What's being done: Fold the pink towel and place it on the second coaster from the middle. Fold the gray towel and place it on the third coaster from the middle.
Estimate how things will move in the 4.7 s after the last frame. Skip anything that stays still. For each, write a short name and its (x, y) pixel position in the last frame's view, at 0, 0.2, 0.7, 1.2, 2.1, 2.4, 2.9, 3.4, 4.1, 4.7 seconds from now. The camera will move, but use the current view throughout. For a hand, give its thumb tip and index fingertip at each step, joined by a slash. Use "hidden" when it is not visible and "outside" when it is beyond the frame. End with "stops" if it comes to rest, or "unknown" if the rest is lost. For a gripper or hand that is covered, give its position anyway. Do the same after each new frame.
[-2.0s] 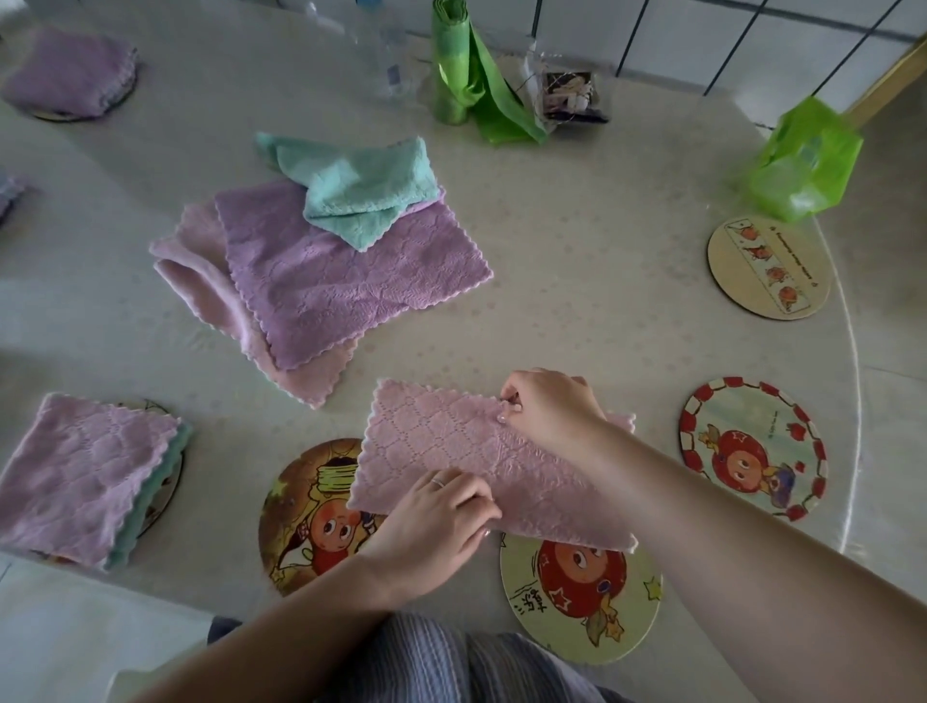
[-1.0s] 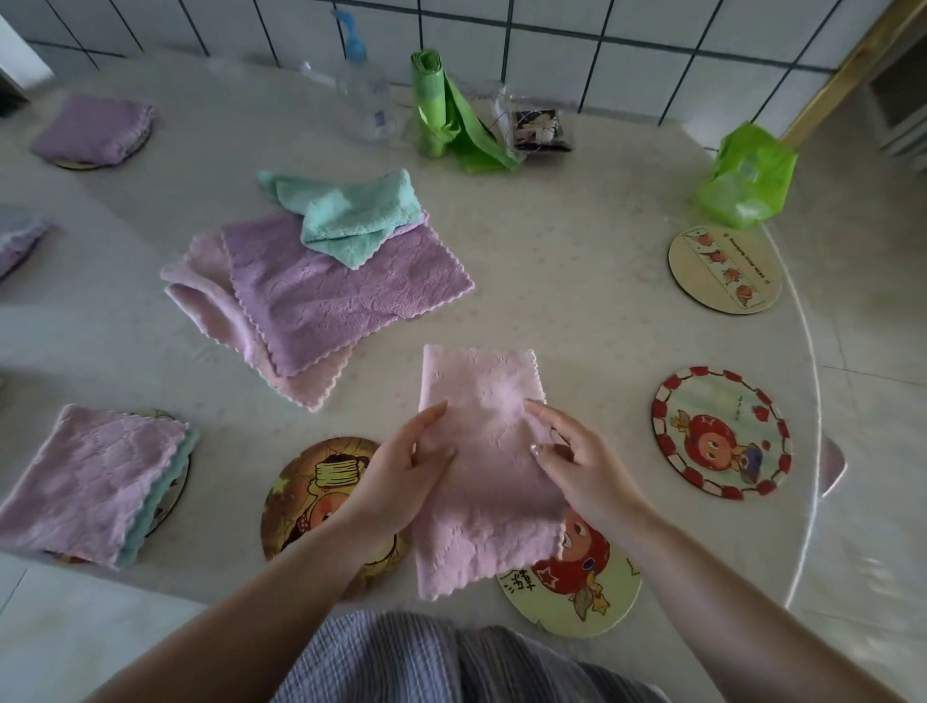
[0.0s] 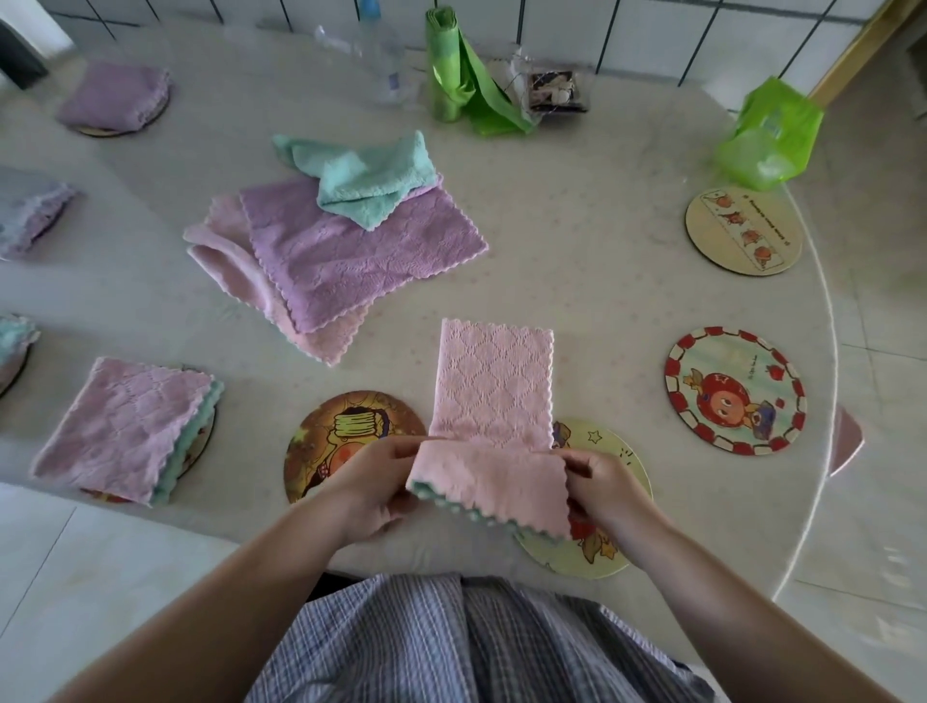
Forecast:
pink towel with mint-green reverse: (492, 432) (495, 387) (494, 376) (496, 380) (495, 380) (480, 385) (351, 464) (347, 461) (364, 454) (364, 454)
gray towel with purple reverse: (358, 254) (358, 254) (358, 254) (358, 254) (358, 254) (358, 254) (358, 254) (358, 254) (350, 247) (355, 225)
left hand: (428, 466)/(454, 458) (447, 391)/(441, 412) (455, 373)/(436, 343) (463, 383)/(460, 344) (438, 387)/(430, 340) (436, 373)/(448, 342) (293, 459)/(313, 427) (293, 477)/(324, 451) (242, 268)/(261, 274) (254, 172)/(263, 178)
right hand: (551, 469)/(529, 464) (546, 402)/(542, 416) (531, 374)/(548, 354) (529, 396)/(541, 350) (539, 389)/(550, 349) (520, 389)/(527, 351) (390, 492)/(385, 446) (366, 484)/(370, 462) (287, 339)/(287, 312) (356, 214)/(345, 188)

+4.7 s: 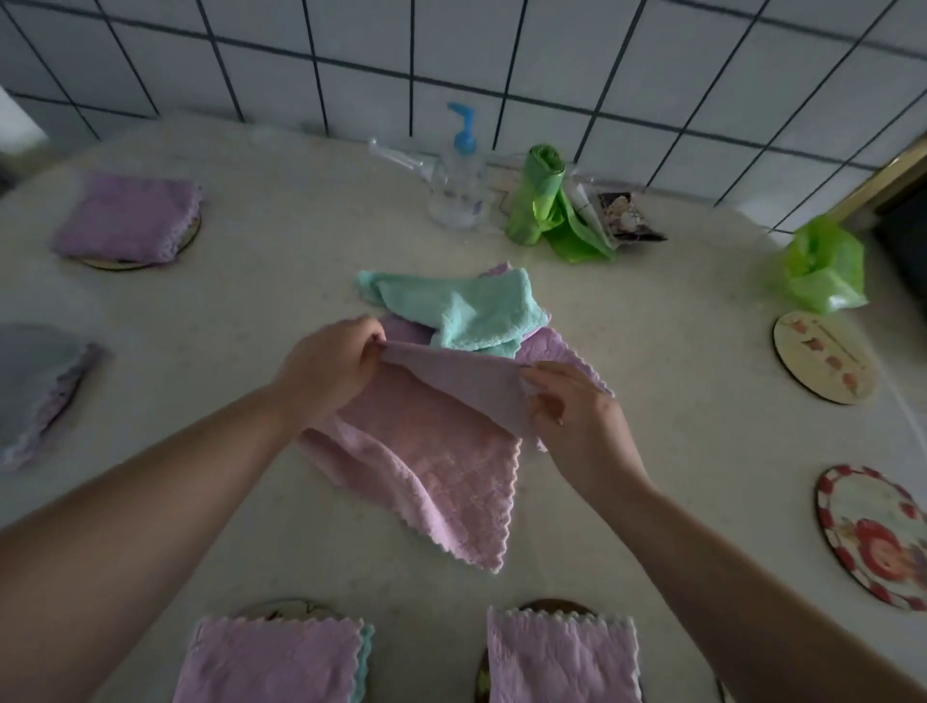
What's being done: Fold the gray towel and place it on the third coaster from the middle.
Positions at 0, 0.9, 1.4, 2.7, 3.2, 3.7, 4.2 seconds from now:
gray towel with purple reverse: (466, 377) (603, 302) (805, 390) (725, 568) (721, 560) (729, 560) (721, 553)
left hand: (377, 341)/(380, 342) (507, 161)/(502, 170) (757, 379)/(769, 379) (655, 517)/(653, 513) (648, 516)/(648, 508) (656, 542)/(645, 533) (634, 525)/(642, 507)
right hand: (538, 406)/(517, 374) outside/(908, 217) outside (854, 521)/(839, 500) (869, 517)/(852, 504) (866, 527)/(878, 530) (874, 528)/(856, 505)

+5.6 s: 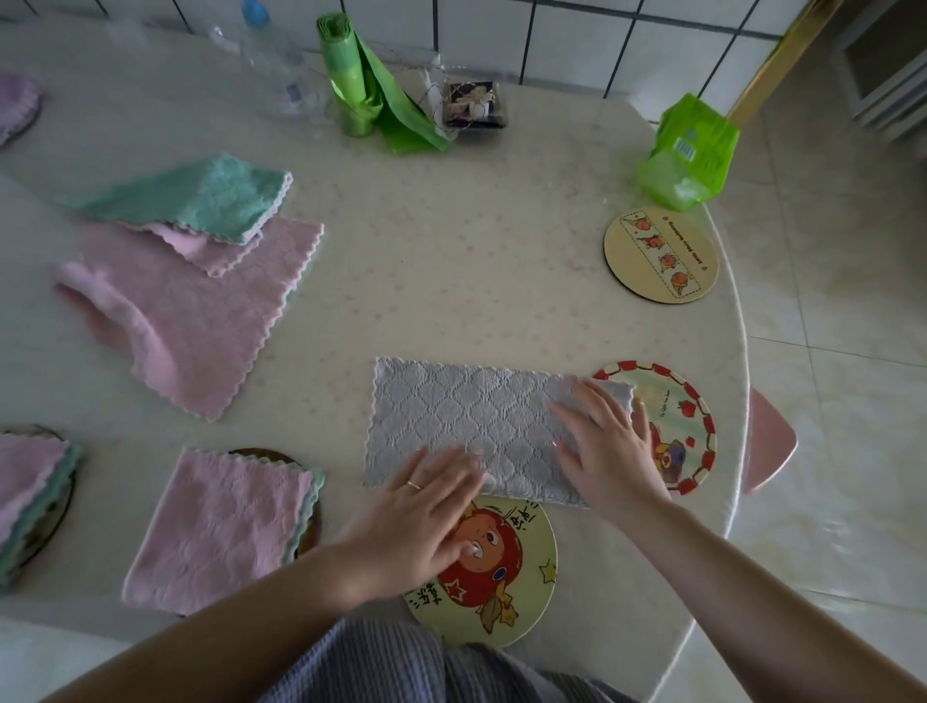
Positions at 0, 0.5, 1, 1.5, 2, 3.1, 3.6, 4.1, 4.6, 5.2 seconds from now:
gray towel with purple reverse: (495, 429) (494, 428) (513, 453) (479, 487) (482, 521) (483, 455) (482, 444) (483, 443) (481, 448) (479, 534)
left hand: (474, 543)/(475, 464) (499, 498)/(499, 484) (441, 453)/(448, 456) (443, 504)/(438, 450) (425, 550)/(437, 520) (428, 445)/(417, 471) (444, 451)/(428, 407) (457, 454)/(450, 405) (441, 461)/(419, 396) (412, 522)/(428, 491)
right hand: (554, 437)/(547, 396) (494, 380)/(497, 364) (533, 377)/(542, 380) (521, 501)/(523, 449) (526, 558)/(513, 519) (541, 441)/(538, 461) (526, 442)/(540, 411) (514, 455)/(512, 402) (534, 466)/(544, 416) (525, 550)/(526, 519)

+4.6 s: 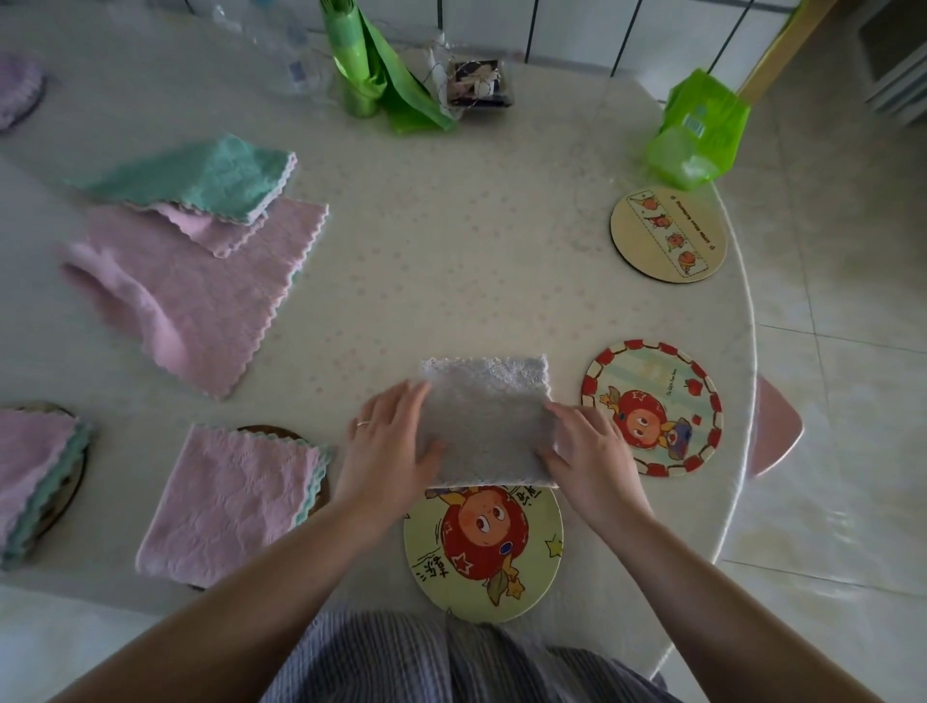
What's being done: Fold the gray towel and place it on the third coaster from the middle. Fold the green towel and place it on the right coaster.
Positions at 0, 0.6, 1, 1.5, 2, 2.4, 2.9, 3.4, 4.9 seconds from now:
gray towel with purple reverse: (487, 422) (486, 494) (485, 535) (479, 531) (485, 514) stops
mint-green towel with pink reverse: (200, 291) (200, 291) (200, 291) (200, 291) (200, 291) (196, 286) (179, 259) (186, 207) (504, 376)
left hand: (447, 436)/(425, 373) (419, 496)/(434, 466) (414, 538)/(432, 507) (431, 557)/(449, 501) (128, 404)/(156, 393) (129, 393)/(146, 345) (26, 273)/(53, 265) outside (391, 340)/(392, 335)
right hand: (539, 442)/(549, 394) (531, 523)/(532, 492) (532, 578)/(531, 550) (511, 574)/(499, 527) (201, 427)/(219, 404) (182, 418)/(196, 370) (206, 326)/(198, 295) (290, 129)/(250, 69) (638, 389)/(638, 398)

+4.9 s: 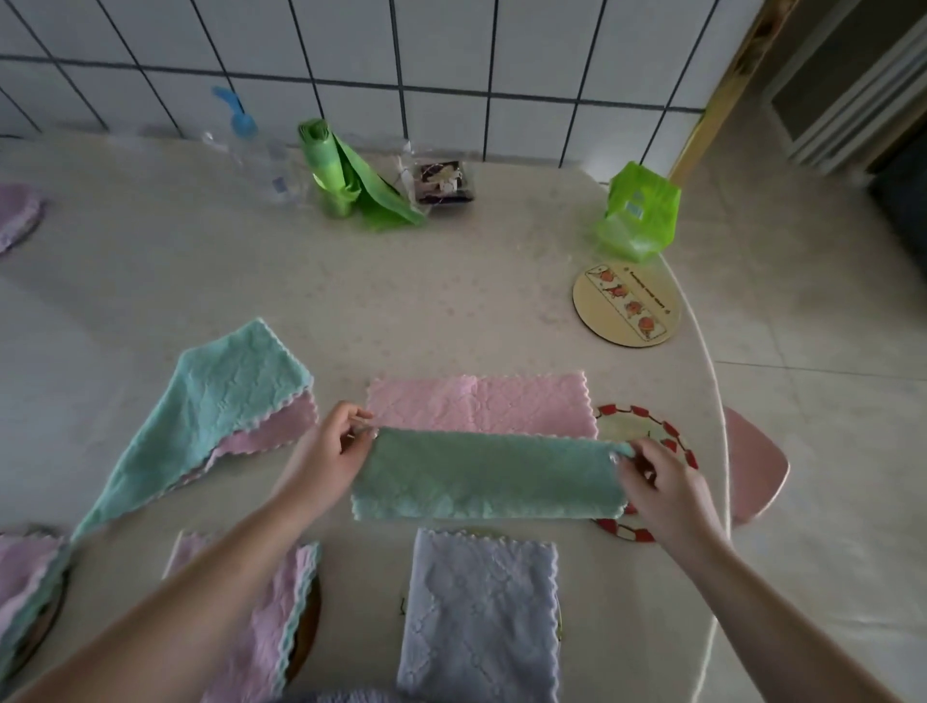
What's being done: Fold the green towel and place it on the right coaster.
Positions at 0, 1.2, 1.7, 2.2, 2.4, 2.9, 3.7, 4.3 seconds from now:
mint-green towel with pink reverse: (488, 452) (483, 431) (481, 434) (481, 434) (481, 434) (464, 420) (465, 432) (468, 442)
left hand: (375, 430)/(376, 425) (450, 432)/(460, 404) (402, 462)/(397, 428) (470, 488)/(471, 479) (467, 480)/(468, 477) (405, 400)/(410, 395) (396, 450)/(407, 437) (412, 436)/(408, 437)
right hand: (615, 459)/(616, 468) (502, 433)/(495, 394) (566, 451)/(560, 421) (483, 378)/(475, 378) (485, 381)/(478, 380) (515, 406)/(508, 399) (525, 448)/(506, 440) (515, 452)/(513, 455)

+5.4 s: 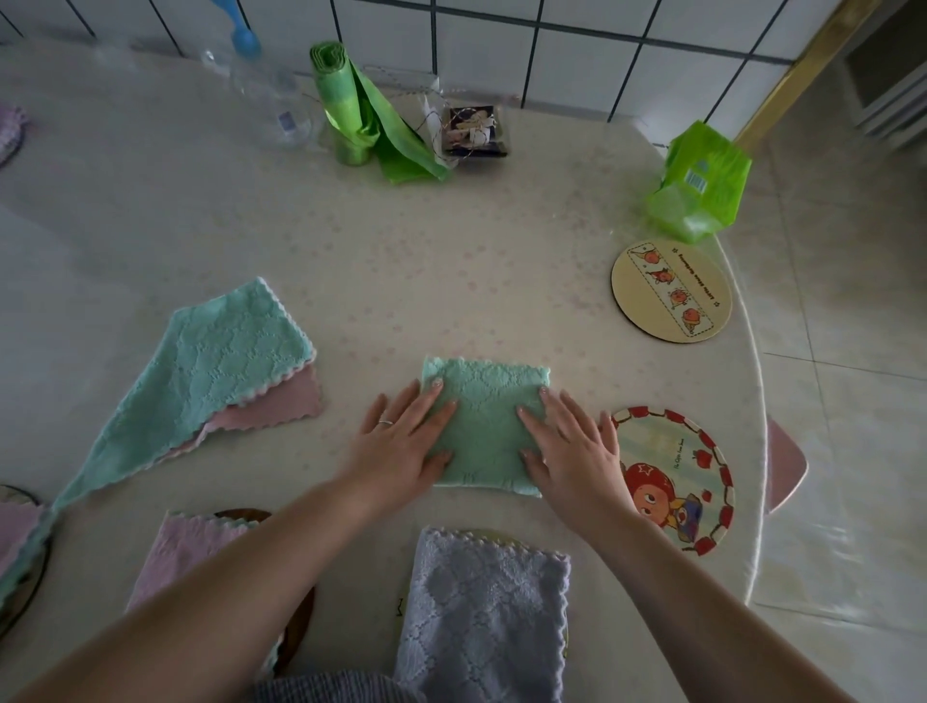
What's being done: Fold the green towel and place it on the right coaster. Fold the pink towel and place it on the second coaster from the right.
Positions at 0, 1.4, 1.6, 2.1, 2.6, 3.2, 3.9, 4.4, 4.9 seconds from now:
mint-green towel with pink reverse: (485, 425) (676, 486) (670, 486) (605, 475) stops
two-sided mint-green and pink towel: (213, 377) (213, 377) (213, 377) (213, 377) (203, 365) (191, 374) (109, 11) (252, 348) (263, 388)
left hand: (452, 452)/(452, 404) (606, 494)/(616, 450) (538, 473)/(558, 447) (199, 454)/(215, 437) (126, 451)/(147, 422) (96, 374)/(100, 347) outside (97, 381)/(123, 367) (134, 365)/(143, 361)
right hand: (524, 446)/(522, 399) (700, 527)/(717, 472) (691, 530)/(705, 481) (348, 472)/(344, 433) (232, 415)/(222, 417) (160, 311)/(143, 304) outside (349, 434)/(366, 419) (369, 391)/(376, 399)

